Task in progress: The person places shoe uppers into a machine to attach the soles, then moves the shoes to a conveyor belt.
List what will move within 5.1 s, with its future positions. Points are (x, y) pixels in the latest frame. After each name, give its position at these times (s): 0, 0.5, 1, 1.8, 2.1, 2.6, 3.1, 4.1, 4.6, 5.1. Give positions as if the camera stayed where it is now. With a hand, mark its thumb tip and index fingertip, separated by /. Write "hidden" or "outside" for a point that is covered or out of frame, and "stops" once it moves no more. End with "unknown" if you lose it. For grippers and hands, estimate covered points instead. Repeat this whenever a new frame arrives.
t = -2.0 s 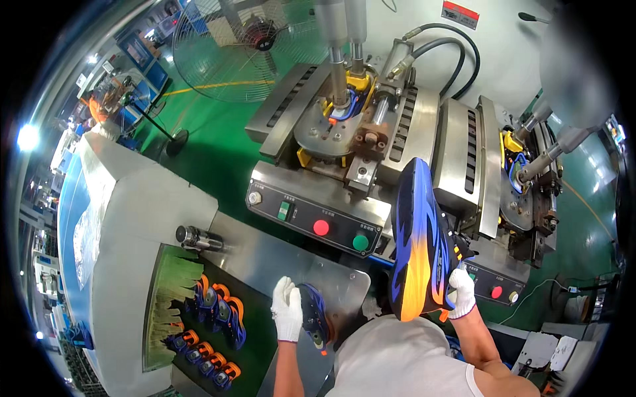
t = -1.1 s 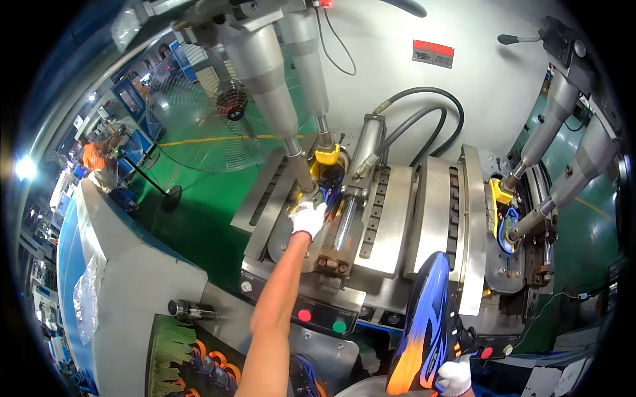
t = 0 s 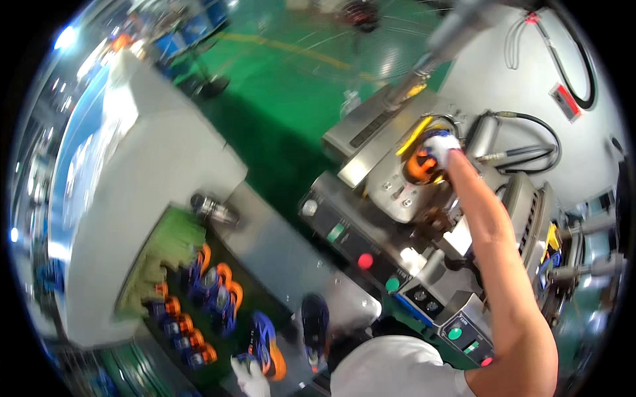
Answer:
black, blue and orange sneaker: (427, 159) (424, 159) (440, 141) stops
black, blue and orange sneaker: (263, 346) (295, 332) (302, 327) stops
black, blue and orange sneaker: (549, 274) (549, 274) (549, 274) (549, 274) (549, 274) (549, 274) (549, 274) (549, 274) (526, 258) (528, 295)
black, blue and orange sneaker: (200, 356) (200, 356) (199, 356) (301, 351) (454, 388) (500, 394) (527, 394) (520, 390) (514, 384) (526, 374)
left hand: (251, 361)/(234, 351) (314, 349)/(295, 344) (205, 356)/(190, 357) (347, 392)/(350, 374) (437, 374)/(454, 361) (502, 335)/(513, 315) (477, 339)/(484, 316) (528, 312)/(537, 292) (524, 267)/(519, 247) (515, 294)/(517, 282)
right hand: (429, 150)/(428, 150) (423, 146)/(432, 131) (386, 296)/(398, 260) (340, 375)/(339, 363) outside/(455, 393) outside/(488, 394) outside/(512, 390) outside/(502, 385) outside/(480, 390) (496, 386)/(500, 381)

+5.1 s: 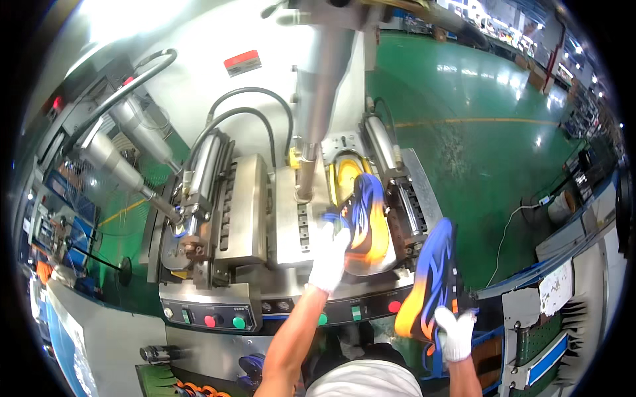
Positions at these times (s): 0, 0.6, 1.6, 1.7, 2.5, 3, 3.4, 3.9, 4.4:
black, blue and orange sneaker: (364, 220) (290, 370) outside stops
black, blue and orange sneaker: (432, 288) (354, 200) hidden hidden hidden (349, 183) stops
black, blue and orange sneaker: outside outside outside outside (219, 389) (260, 368) (252, 346) (265, 306) (269, 301)
left hand: (344, 237)/(338, 227) (291, 387)/(273, 381) outside outside outside (160, 358)/(145, 351) (203, 349)/(190, 338) (185, 282)/(172, 269) (190, 258)/(180, 246)
right hand: (437, 315)/(441, 303) (360, 184)/(364, 183) (288, 375)/(273, 352) (297, 364)/(292, 341) outside/(245, 392) (283, 380)/(268, 361) (272, 363)/(256, 333) (302, 326)/(290, 311) (304, 324)/(297, 323)

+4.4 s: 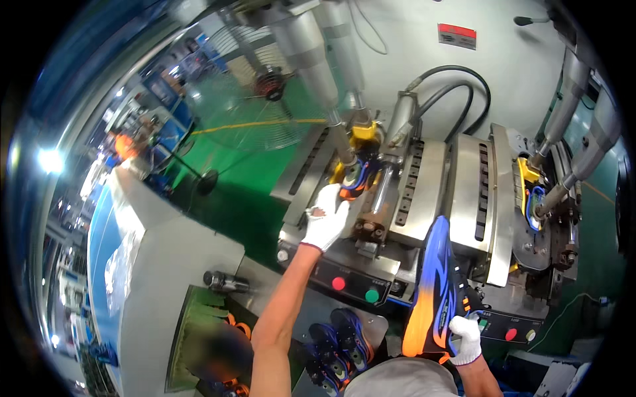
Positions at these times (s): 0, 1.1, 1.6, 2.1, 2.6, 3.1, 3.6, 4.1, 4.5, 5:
black, blue and orange sneaker: (358, 174) (280, 265) (293, 381) (307, 383) (313, 388) (280, 395) outside hidden hidden hidden
black, blue and orange sneaker: (320, 371) (320, 371) (320, 371) (320, 371) (320, 371) (317, 365) outside hidden hidden hidden
black, blue and orange sneaker: (437, 290) (341, 186) (376, 169) (370, 173) (314, 219) (314, 219) hidden hidden hidden hidden
left hand: (346, 204)/(337, 186) (281, 289)/(254, 269) (304, 394)/(285, 395) (328, 392)/(309, 396) (324, 394)/(317, 394) outside outside unknown
right hand: (452, 324)/(445, 319) (356, 182)/(356, 175) (375, 165)/(382, 162) (358, 169)/(361, 169) (366, 311)/(356, 281) (322, 375)/(335, 358) outside unknown

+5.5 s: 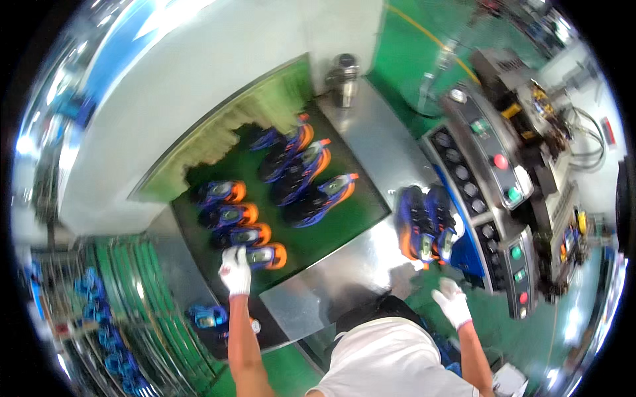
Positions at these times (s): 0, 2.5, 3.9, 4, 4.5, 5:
black, blue and orange sneaker: (254, 258) (575, 238) stops
black, blue and orange sneaker: (240, 236) (240, 236) (486, 248) (497, 254) (501, 231) (502, 231)
left hand: (244, 248)/(242, 249) (381, 254)/(359, 235) (507, 150)/(514, 133) (503, 158)/(506, 141) (495, 171)/(495, 154) (460, 193)/(455, 178)
right hand: (434, 298)/(442, 282) (497, 249)/(505, 229) (531, 277)/(531, 256) (538, 280)/(538, 262) (543, 259)/(542, 248) (539, 257)/(538, 243)

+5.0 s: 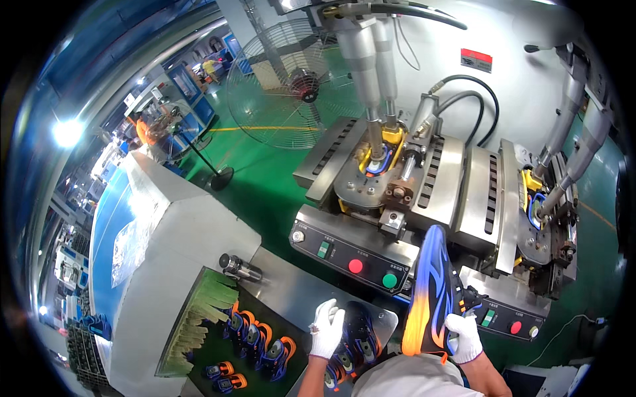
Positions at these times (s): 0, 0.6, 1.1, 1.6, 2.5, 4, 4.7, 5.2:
black, blue and orange sneaker: (321, 359) (321, 359) (321, 359) (321, 359) (321, 359) (443, 395) hidden hidden
black, blue and orange sneaker: (379, 159) (379, 159) (386, 165) (379, 163) (308, 375) (405, 390) hidden hidden
black, blue and orange sneaker: (435, 293) (439, 276) (453, 286) (452, 261) (390, 171) hidden hidden hidden
left hand: (341, 312)/(333, 301) (359, 236)/(351, 215) (383, 184)/(367, 170) (377, 170)/(355, 155) (322, 384)/(302, 388) outside/(391, 379) unknown
right hand: (447, 321)/(444, 304) (454, 300)/(451, 282) (464, 305)/(463, 290) (457, 278)/(457, 271) (385, 161)/(389, 164) outside unknown

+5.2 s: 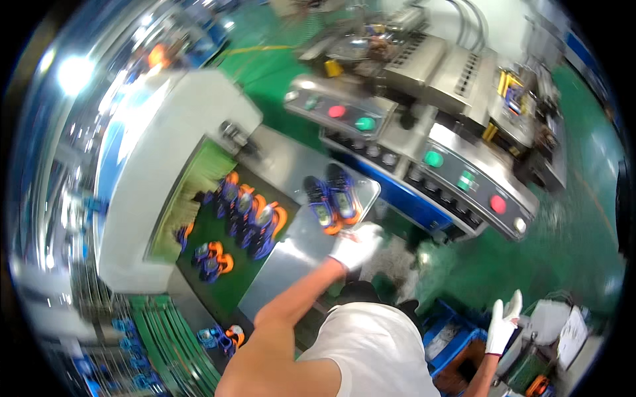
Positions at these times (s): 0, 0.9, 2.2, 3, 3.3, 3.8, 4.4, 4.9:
black, blue and orange sneaker: (513, 96) (513, 96) (434, 136) (306, 224) stops
black, blue and orange sneaker: (266, 232) (302, 192) (511, 123) (522, 123) stops
black, blue and orange sneaker: (250, 220) (250, 220) (250, 220) (250, 220) (254, 231) (262, 199) (420, 131) (429, 146)
left hand: (378, 244)/(377, 239) (307, 198)/(309, 190) (393, 147)/(393, 131) (315, 239)/(298, 229) (249, 218)/(244, 225) (285, 202)/(284, 189) (329, 108)/(321, 93) (302, 173)/(292, 166)
right hand: (501, 307)/(519, 294) (317, 223)/(319, 191) (515, 116)/(513, 119) (435, 184)/(430, 155) (419, 205)/(423, 169) (293, 220)/(288, 201) (431, 149)/(425, 130) (448, 177)/(443, 166)

